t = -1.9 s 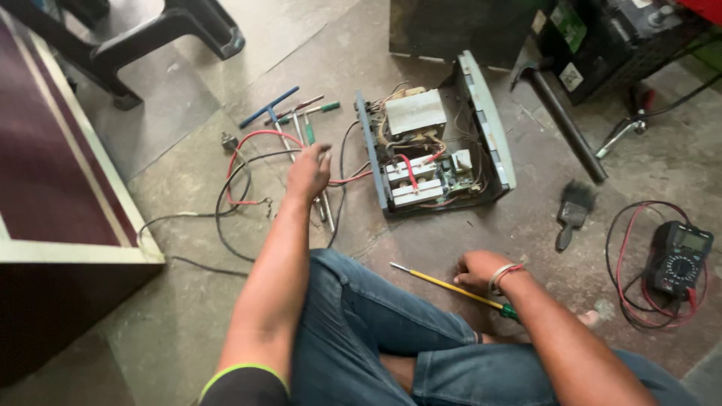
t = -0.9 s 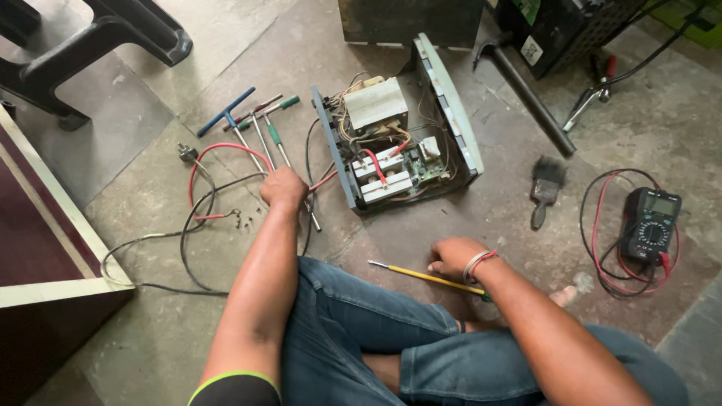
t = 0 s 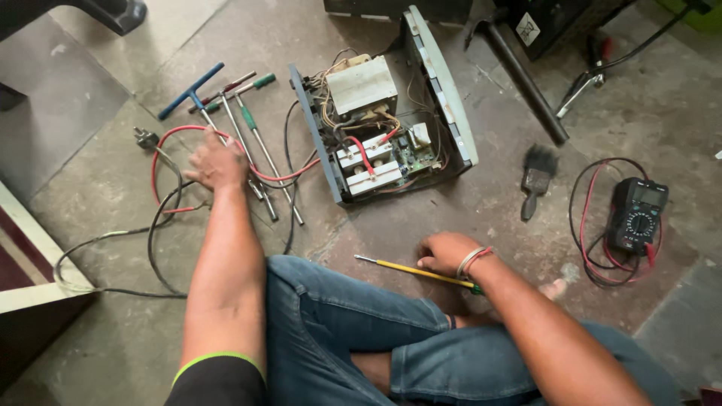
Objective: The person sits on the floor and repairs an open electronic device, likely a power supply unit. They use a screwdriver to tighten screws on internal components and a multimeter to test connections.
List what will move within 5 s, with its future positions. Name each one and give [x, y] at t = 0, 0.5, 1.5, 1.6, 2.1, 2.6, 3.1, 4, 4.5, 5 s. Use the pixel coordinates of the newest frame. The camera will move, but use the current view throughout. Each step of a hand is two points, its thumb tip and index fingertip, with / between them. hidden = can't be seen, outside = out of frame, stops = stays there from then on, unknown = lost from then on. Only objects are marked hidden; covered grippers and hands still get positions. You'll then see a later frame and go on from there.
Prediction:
blue T-handle socket wrench: [211, 124] [215, 133] [171, 48] [205, 57] [457, 211] [455, 223] [482, 225] [459, 244] stops
left hand: [236, 147]/[211, 131] [229, 144]/[203, 144] [214, 69]/[218, 66] [268, 94]/[267, 86] [439, 225]/[444, 215] [422, 240]/[430, 227] [402, 247]/[405, 247] [400, 251]/[398, 243] [406, 252]/[400, 241] [407, 255]/[402, 244]
right hand: [422, 266]/[424, 260] [419, 268]/[424, 261] [424, 262]/[426, 254] [423, 250]/[426, 242] [512, 164]/[491, 154] [477, 178]/[456, 173] [517, 201]/[519, 202] [429, 192]/[434, 192] [428, 189]/[436, 189] [419, 191]/[438, 189]

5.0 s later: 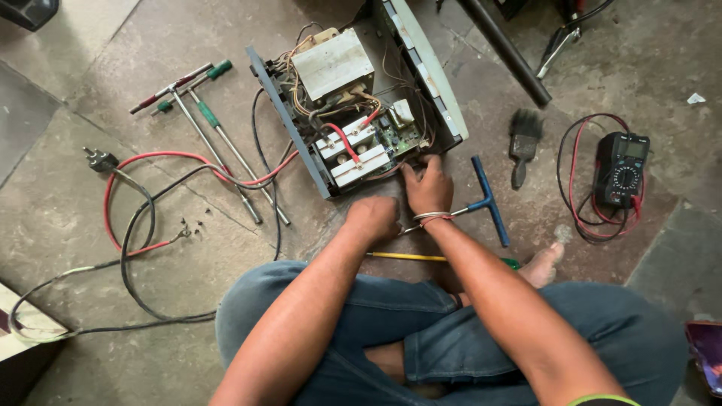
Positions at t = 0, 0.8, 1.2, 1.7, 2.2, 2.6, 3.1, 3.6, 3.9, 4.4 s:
left hand: [397, 231]/[390, 220] [398, 230]/[390, 220] [397, 230]/[387, 221] [400, 230]/[392, 216] [400, 228]/[393, 214] [399, 228]/[393, 216] [387, 205]/[384, 198] [395, 217]/[389, 210] [389, 223]/[380, 220] [417, 229]/[415, 237]
right hand: [403, 164]/[421, 160] [413, 166]/[424, 164] [407, 164]/[419, 167] [415, 156]/[420, 163] [414, 159]/[421, 161] [410, 163]/[416, 166] [395, 188]/[401, 188] [409, 214]/[409, 206] [460, 248]/[455, 227] [417, 232]/[412, 218]

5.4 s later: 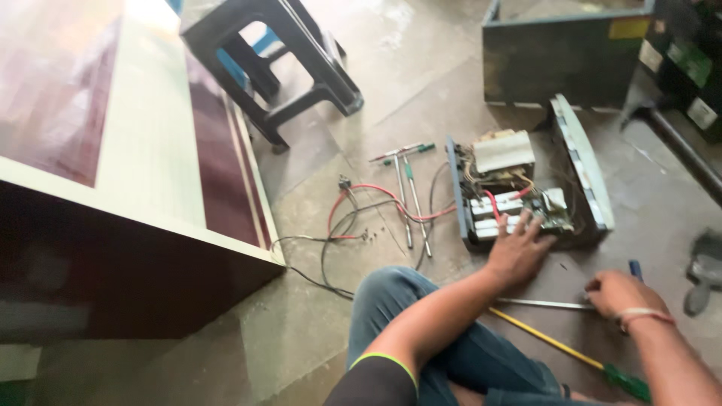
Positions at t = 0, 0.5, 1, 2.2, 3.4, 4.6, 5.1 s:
thin wires with white connector: [574, 212] [574, 212] [574, 212] [574, 212] [574, 212] [562, 226] [567, 233]
right hand: [590, 295]/[590, 287] [593, 309]/[593, 303] [589, 307]/[590, 303] [538, 260]/[535, 258] [555, 249]/[558, 247] [549, 248]/[558, 240] [555, 250]/[560, 254]

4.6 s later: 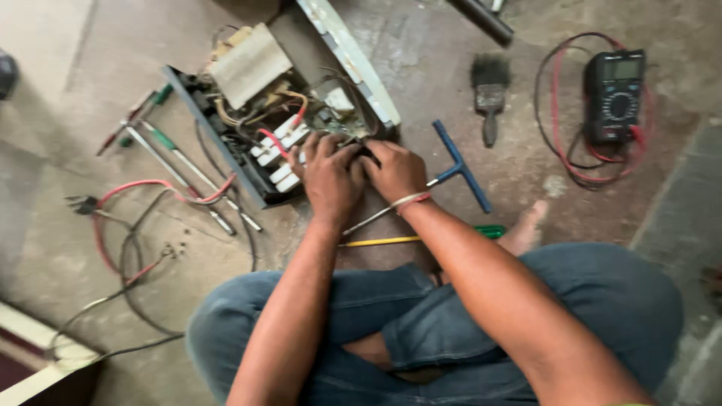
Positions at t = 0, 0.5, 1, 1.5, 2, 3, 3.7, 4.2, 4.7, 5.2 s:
thin wires with white connector: [359, 133] [366, 138] [368, 138] [376, 137] [377, 139] [376, 138] [365, 146] [364, 141] [371, 127] [354, 165]
left hand: [356, 162]/[359, 148] [358, 154]/[357, 142] [358, 151]/[359, 142] [359, 153]/[363, 140] [364, 150]/[363, 142] [364, 151]/[365, 144] [359, 154]/[362, 139] [353, 199]/[345, 183] [381, 196]/[365, 177] [367, 164]/[380, 149]
right hand: [363, 157]/[366, 142] [369, 153]/[376, 154] [371, 157]/[375, 151] [369, 155]/[381, 154] [377, 151]/[387, 157] [380, 145]/[387, 152] [382, 141]/[381, 149] [397, 134]/[397, 130] [406, 114]/[405, 109] [384, 171]/[376, 169]

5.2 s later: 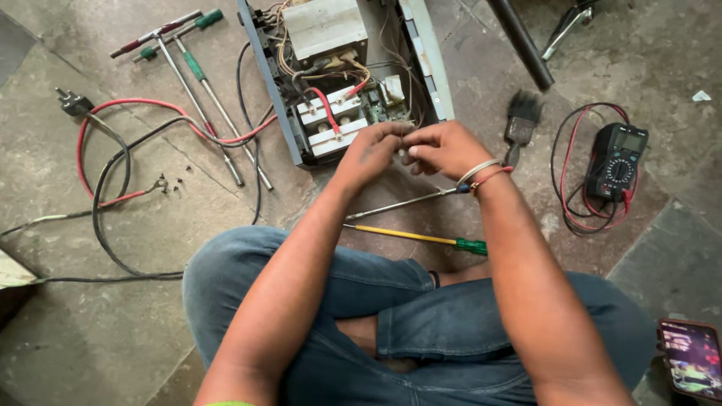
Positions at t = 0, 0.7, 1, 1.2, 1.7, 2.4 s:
left hand: [399, 140]/[413, 130] [393, 131]/[392, 127] [390, 126]/[389, 130] stops
right hand: [413, 150]/[403, 148] [413, 138]/[419, 123] [413, 132]/[420, 131] stops

